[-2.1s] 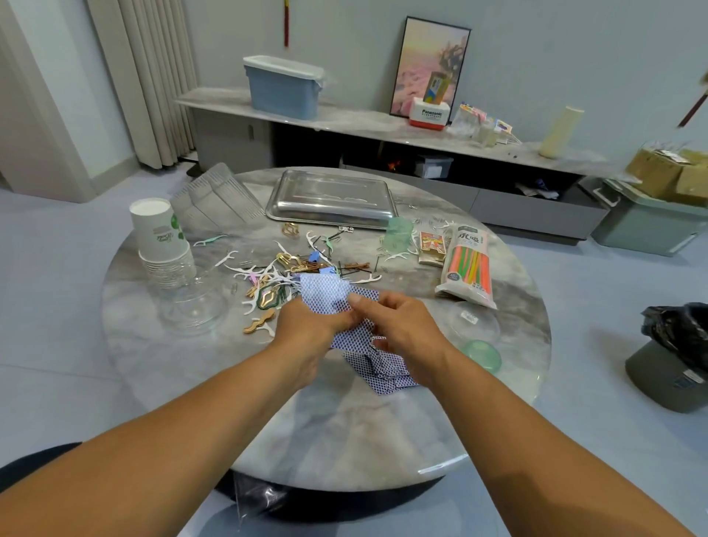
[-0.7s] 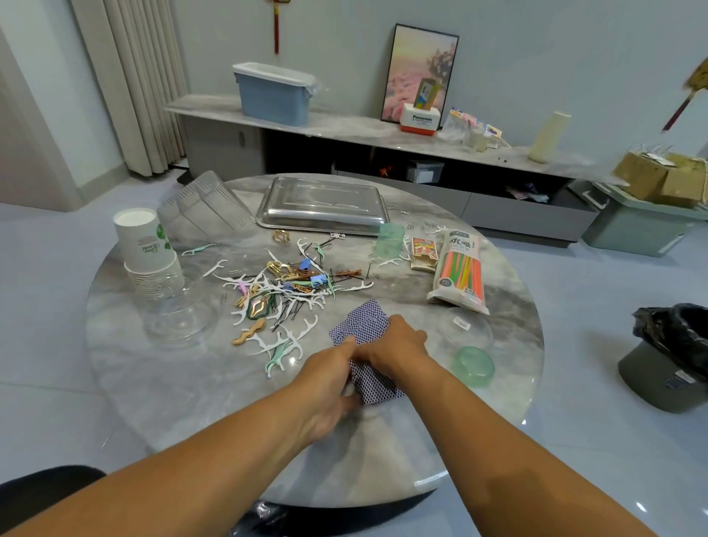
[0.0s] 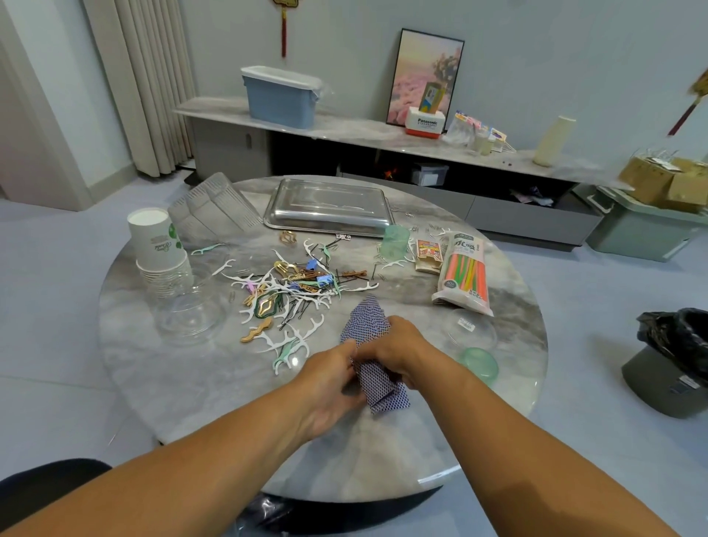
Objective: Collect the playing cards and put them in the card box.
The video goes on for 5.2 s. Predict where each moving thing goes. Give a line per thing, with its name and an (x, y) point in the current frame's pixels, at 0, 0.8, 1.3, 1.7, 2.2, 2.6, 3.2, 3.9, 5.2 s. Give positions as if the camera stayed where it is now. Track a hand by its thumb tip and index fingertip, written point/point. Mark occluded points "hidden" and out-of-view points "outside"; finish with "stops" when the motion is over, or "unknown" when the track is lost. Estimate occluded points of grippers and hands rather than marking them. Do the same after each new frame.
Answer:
deck of playing cards: (373, 354) (350, 362) (351, 375) (340, 367) (338, 357) (344, 359) (351, 355) (375, 346) (361, 324)
left hand: (357, 344)/(376, 349) (355, 385)/(358, 355) (351, 386)/(346, 367) (337, 383)/(338, 318) (330, 379)/(340, 330) (332, 372)/(340, 330) (345, 370)/(336, 357) (351, 365)/(340, 321) (385, 337)/(392, 321)
right hand: (351, 356)/(375, 334) (356, 385)/(360, 347) (384, 350)/(373, 323) (386, 396)/(412, 361) (388, 354)/(377, 350) (362, 338)/(373, 310) (356, 337)/(357, 328) (349, 344)/(375, 334) (358, 334)/(360, 276)

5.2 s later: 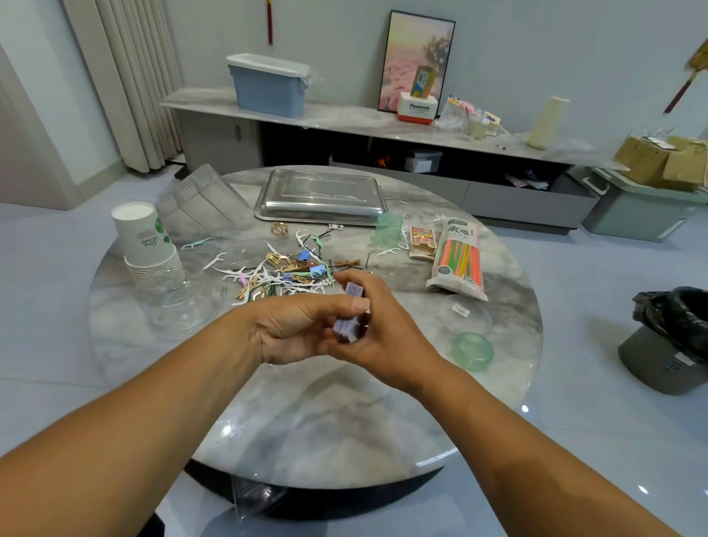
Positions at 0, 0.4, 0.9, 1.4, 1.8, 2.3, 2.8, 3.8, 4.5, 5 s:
deck of playing cards: (351, 312) (358, 300) (383, 279) (420, 267) (457, 249) (450, 242) (440, 211) (359, 234) (385, 193) (378, 210)
playing card box: (423, 242) (423, 242) (423, 242) (423, 242) (423, 242) (424, 239) (400, 242) (321, 243) (321, 289) (321, 286)
left hand: (373, 323)/(382, 308) (385, 301)/(386, 299) (408, 319)/(367, 220) (435, 313)/(427, 218) (418, 239)/(412, 240) (406, 243)/(409, 244) (386, 245)/(376, 249) (350, 276)/(344, 236) (345, 251)/(351, 279) (340, 238)/(355, 275)
right hand: (349, 323)/(349, 264) (339, 349)/(340, 277) (388, 258)/(364, 267) (413, 271)/(402, 280) (451, 238)/(442, 256) (444, 231)/(435, 247) (425, 202)/(421, 219) (350, 230)/(338, 247) (383, 184)/(362, 206) (377, 194)/(352, 221)

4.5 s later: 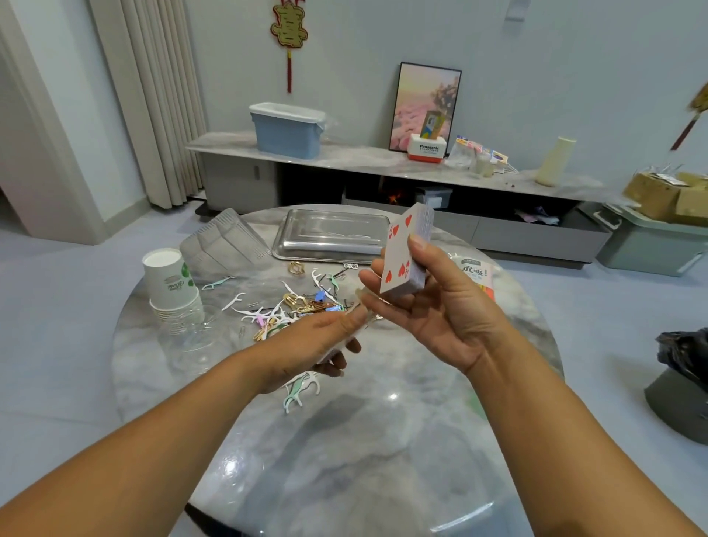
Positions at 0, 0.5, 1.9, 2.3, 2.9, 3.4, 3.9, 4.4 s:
deck of playing cards: (406, 250) (399, 265) (390, 273) (398, 271) (390, 279) (371, 292) (372, 298) (371, 306)
playing card box: (341, 338) (342, 336) (347, 351) (355, 336) (358, 336) (347, 336) (353, 372) (357, 375)
left hand: (367, 305)/(370, 328) (362, 292)/(375, 326) (360, 303)/(368, 345) (362, 297)/(385, 322) (366, 304)/(383, 321) (375, 327)/(364, 335) (382, 331)/(387, 331) (392, 350)/(383, 324)
right hand: (405, 245)/(383, 259) (399, 253)/(372, 273) (388, 262)/(370, 274) (381, 270)/(372, 279) (369, 272)/(408, 254) (346, 293)/(390, 262) (378, 312)/(378, 257) (372, 315)/(376, 262)

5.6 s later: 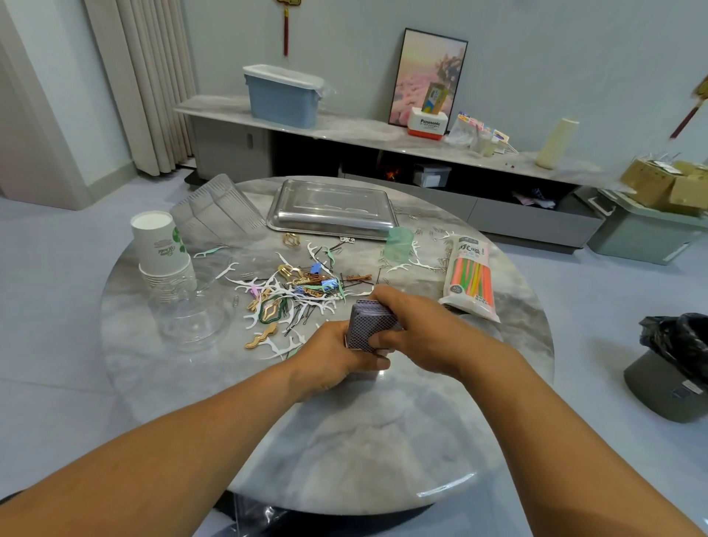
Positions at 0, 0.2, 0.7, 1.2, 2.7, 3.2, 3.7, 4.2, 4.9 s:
deck of playing cards: (371, 326) (373, 325) (368, 321) (371, 319) (368, 310) (368, 315) (364, 327) (366, 324) (366, 346)
playing card box: (363, 368) (366, 370) (366, 365) (369, 366) (372, 366) (367, 374) (361, 382) (363, 377) (366, 382)
left hand: (385, 367)/(385, 349) (384, 368)/(387, 355) (391, 343)/(387, 326) (392, 348)/(383, 343) (393, 342)/(352, 264) (389, 344)/(360, 279) (390, 361)/(370, 306) (391, 361)/(373, 317) (392, 374)/(381, 321)
right hand: (371, 338)/(369, 315) (366, 341)/(369, 314) (372, 272)/(363, 300) (379, 269)/(370, 305) (362, 278)/(360, 295) (367, 278)/(360, 300) (359, 301)/(362, 314) (373, 299)/(379, 311) (347, 328)/(374, 328)

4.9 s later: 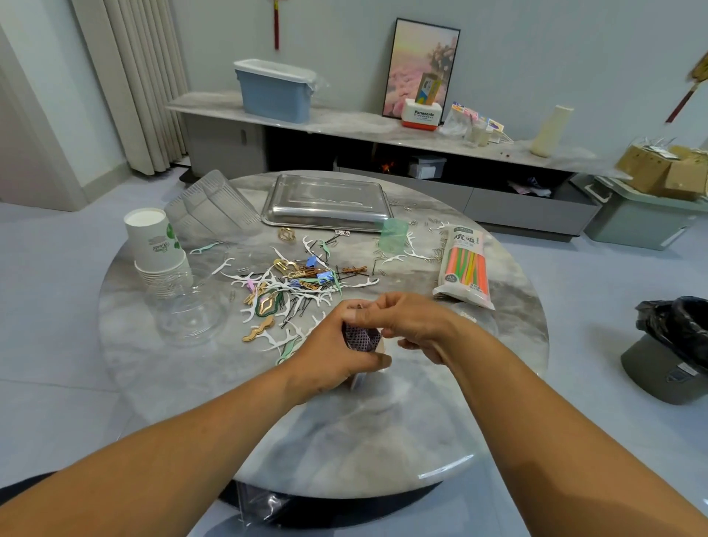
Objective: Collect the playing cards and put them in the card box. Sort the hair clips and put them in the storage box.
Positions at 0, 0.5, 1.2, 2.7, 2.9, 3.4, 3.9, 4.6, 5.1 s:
playing card box: (361, 370) (359, 350) (358, 337) (357, 334) (351, 344) (413, 343) stops
pile of hair clips and floss picks: (288, 291) (288, 291) (288, 291) (288, 291) (288, 291) (288, 291) (297, 278) (300, 263) (324, 270)
left hand: (386, 362)/(375, 311) (378, 369)/(371, 318) (373, 356)/(339, 288) (363, 354)/(369, 313) (360, 371)/(362, 327) (331, 320)/(311, 289) (338, 322)/(314, 289) (323, 262)/(300, 241) (328, 256)/(312, 241)
right hand: (340, 317)/(368, 317) (345, 338)/(355, 348) (354, 315)/(348, 321) (355, 328)/(355, 302) (350, 339)/(346, 299) (425, 320)/(419, 319) (382, 313)/(379, 300) (387, 251)/(406, 251) (356, 264)/(365, 266)

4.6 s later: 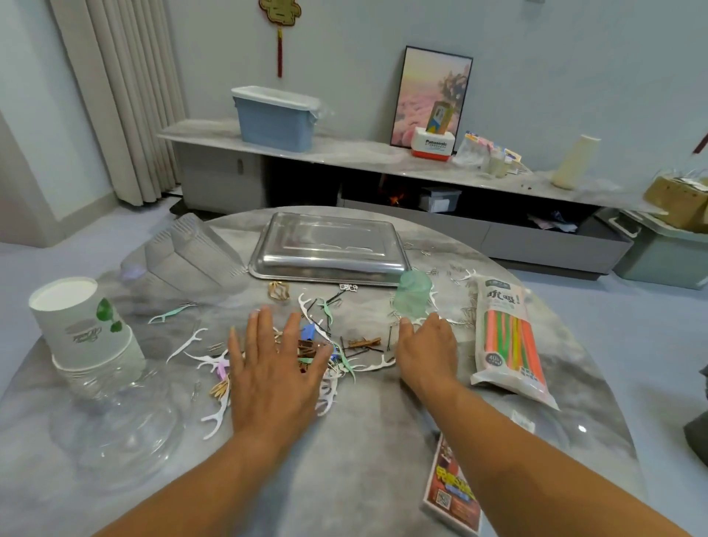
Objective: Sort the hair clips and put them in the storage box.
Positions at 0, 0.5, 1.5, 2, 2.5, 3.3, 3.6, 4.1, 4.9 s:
pile of hair clips and floss picks: (290, 357) (325, 358) (319, 365) (307, 366) (318, 367) (314, 377) (314, 374) (318, 384) (316, 356)
green translucent cup: (413, 295) (413, 295) (413, 295) (413, 295) (413, 295) (413, 295) (413, 295) (435, 325) (424, 314)
pack of colorful straws: (509, 341) (509, 341) (509, 341) (509, 341) (509, 341) (509, 341) (509, 341) (509, 341) (508, 317)
left hand: (323, 344)/(293, 309) (330, 333)/(310, 307) (298, 326)/(289, 309) (240, 336)/(193, 318) (307, 338)/(299, 311) (320, 315)/(328, 299) (320, 302)/(323, 287) (358, 309)/(353, 291) (442, 334)/(433, 284)
right hand: (407, 318)/(430, 315) (366, 337)/(378, 332) (362, 327)/(360, 312) (355, 340)/(353, 322) (335, 350)/(323, 334) (326, 311)/(331, 292) (357, 312)/(357, 306) (435, 337)/(431, 300) (485, 319)/(525, 285)

